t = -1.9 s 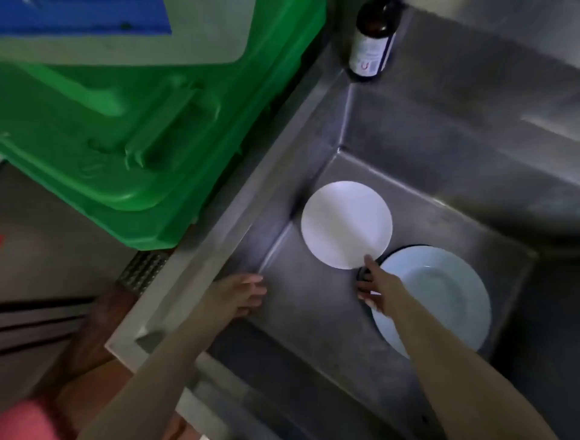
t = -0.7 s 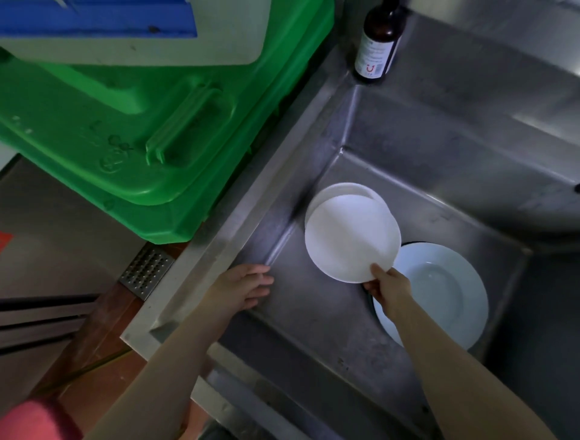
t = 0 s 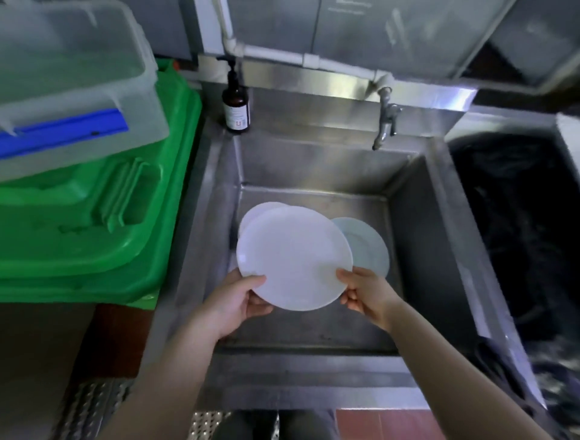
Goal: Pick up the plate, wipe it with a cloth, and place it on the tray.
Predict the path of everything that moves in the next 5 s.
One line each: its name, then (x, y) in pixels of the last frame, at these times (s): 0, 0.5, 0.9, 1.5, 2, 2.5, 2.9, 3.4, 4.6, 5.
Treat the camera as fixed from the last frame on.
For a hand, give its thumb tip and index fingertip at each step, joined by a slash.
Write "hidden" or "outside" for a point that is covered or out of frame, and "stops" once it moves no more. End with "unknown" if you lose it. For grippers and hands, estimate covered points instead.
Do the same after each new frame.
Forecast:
white round plate: (295, 258) (324, 255) (375, 268) (415, 280) (452, 243) (488, 136) (452, 92) (448, 121) (495, 166) (478, 180)
dark grey and yellow cloth: (507, 377) (507, 377) (510, 382) (505, 365) (557, 290) outside (489, 215) (492, 175) (468, 108) (549, 56)
left hand: (266, 278)/(270, 268) (289, 279)/(295, 247) (339, 293)/(344, 260) (388, 316)/(387, 283) (421, 291)/(441, 257) (444, 231)/(465, 185) (443, 217)/(458, 161) (435, 232)/(447, 167) (446, 252)/(482, 203) (441, 260)/(468, 206)
right hand: (336, 272)/(331, 276) (425, 330)/(420, 323) (483, 368)/(488, 348) (513, 370)/(500, 337) (564, 309)/(568, 277) outside (553, 238)/(490, 213) (521, 209)/(467, 178) (463, 158)/(438, 96) (539, 112)/(543, 30)

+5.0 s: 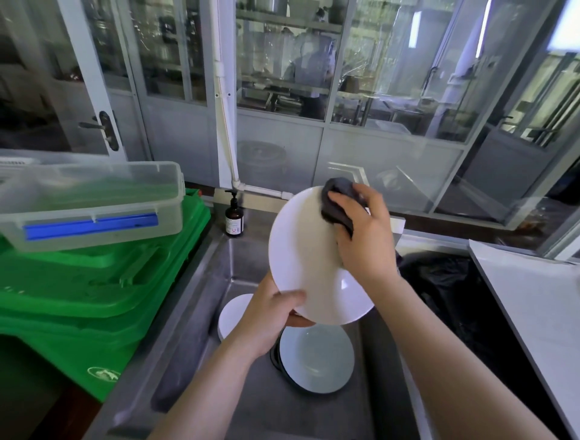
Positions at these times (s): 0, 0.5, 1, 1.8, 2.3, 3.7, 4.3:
white round plate: (324, 255) (300, 236) (282, 221) (302, 205) (342, 210) (291, 169) (299, 184)
dark grey and yellow cloth: (341, 203) (267, 266) (284, 261) (349, 218) (353, 227) (336, 215) (311, 214)
left hand: (304, 297)/(313, 265) (289, 296)/(297, 268) (262, 247)/(273, 235) (276, 245)/(280, 220) (293, 238)/(308, 218) (273, 194)/(275, 174) (283, 216)/(296, 199)
right hand: (345, 225)/(334, 194) (283, 282)/(255, 269) (304, 272)/(271, 268) (359, 244)/(342, 211) (418, 171)/(369, 175) (333, 240)/(325, 202) (323, 242)/(310, 205)

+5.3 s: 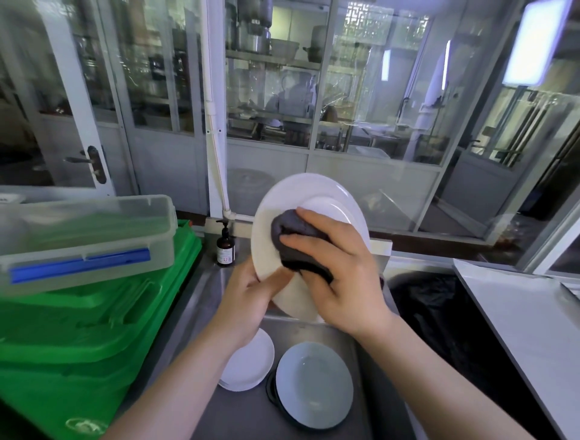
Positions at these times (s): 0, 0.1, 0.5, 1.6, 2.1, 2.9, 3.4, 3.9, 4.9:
white round plate: (312, 246) (308, 245) (308, 256) (248, 220) (288, 231) (284, 223) (266, 216) (264, 221) (333, 233)
dark grey and yellow cloth: (297, 240) (288, 244) (293, 174) (325, 284) (339, 306) (335, 292) (341, 256) (325, 268) (324, 304)
left hand: (294, 268)/(299, 250) (292, 275)/(299, 260) (292, 273)/(300, 262) (223, 239)/(218, 215) (214, 239)/(251, 239) (236, 228)/(242, 219) (240, 232)/(242, 218) (252, 239)/(257, 230) (315, 271)/(309, 227)
right hand: (313, 261)/(289, 233) (308, 260)/(274, 241) (297, 189)/(280, 161) (341, 235)/(327, 247) (342, 232)/(331, 223) (339, 230)/(323, 233) (330, 250)/(337, 217) (311, 260)/(312, 227) (357, 264)/(343, 240)

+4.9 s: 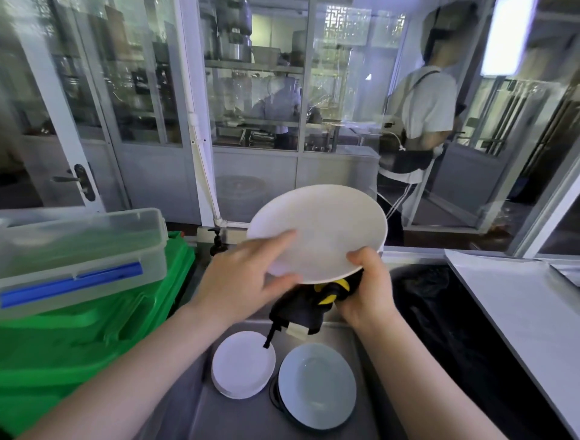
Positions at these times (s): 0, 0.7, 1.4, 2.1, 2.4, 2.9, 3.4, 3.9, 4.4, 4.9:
white round plate: (317, 233) (288, 231) (316, 255) (317, 262) (310, 268) (326, 286) (337, 351) (351, 375) (397, 368) (521, 329)
dark grey and yellow cloth: (311, 303) (356, 306) (363, 252) (300, 286) (308, 301) (378, 326) outside outside stops
left hand: (300, 271)/(293, 229) (270, 267)/(278, 243) (302, 293)/(314, 275) (306, 322)/(323, 289) (305, 331)/(321, 297) (326, 340)/(328, 309) (334, 395)/(336, 360) (339, 408)/(345, 382) (387, 384)/(384, 364) (471, 327)/(463, 319)
right hand: (343, 261)/(329, 239) (363, 281)/(361, 274) (357, 259)/(356, 237) (313, 314)/(283, 285) (309, 327)/(293, 302) (399, 351)/(368, 327) outside (439, 437)/(440, 415) (450, 406)/(442, 390) (573, 363)/(568, 353)

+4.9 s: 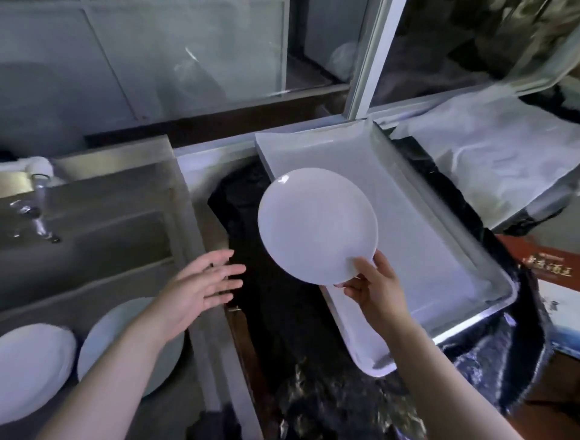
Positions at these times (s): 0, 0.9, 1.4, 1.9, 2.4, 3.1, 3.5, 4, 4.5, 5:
white round plate: (318, 226) (340, 163) stops
white round plate: (29, 372) (29, 372) (29, 372) (29, 372) (29, 372) (29, 372) (23, 365) (27, 367) (27, 380) outside
left hand: (227, 269)/(232, 251) (267, 244)/(270, 217) (262, 258)/(265, 236) (139, 359)/(149, 321) outside outside outside outside outside outside
right hand: (352, 261)/(351, 249) (352, 182)/(354, 180) (334, 202)/(331, 196) (218, 306)/(209, 298) outside (32, 431)/(37, 418) (41, 389)/(52, 397) (45, 396)/(48, 393) (44, 411)/(49, 391) outside

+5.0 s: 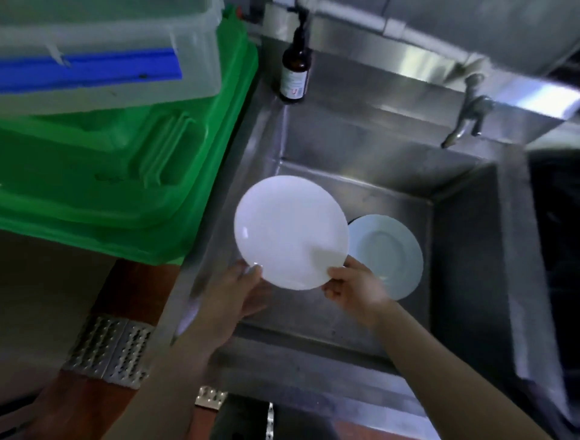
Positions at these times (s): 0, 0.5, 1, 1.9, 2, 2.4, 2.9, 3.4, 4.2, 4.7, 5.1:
white round plate: (292, 232) (344, 267) (424, 301) (455, 318) (462, 312) (464, 289) (431, 229) (431, 228) (487, 268) (509, 284) (542, 305)
dark grey and yellow cloth: (557, 434) (557, 434) outside (524, 385) (535, 372) outside (466, 328) (436, 332) outside (558, 238) (506, 236)
left hand: (259, 267)/(262, 260) (313, 294)/(324, 274) (395, 321)/(411, 289) (444, 370)/(460, 334) (448, 369)/(462, 330) (465, 367)/(479, 350) (418, 337)/(442, 299) (434, 364)/(461, 314) (475, 414)/(498, 351) (501, 423)/(566, 396) (524, 433)/outside
right hand: (326, 273)/(320, 259) (388, 346)/(388, 333) outside/(530, 423) (556, 424)/(542, 380) (565, 413)/(557, 373) outside (525, 401)/(498, 363) (472, 415)/(468, 365) outside outside (561, 333)/outside

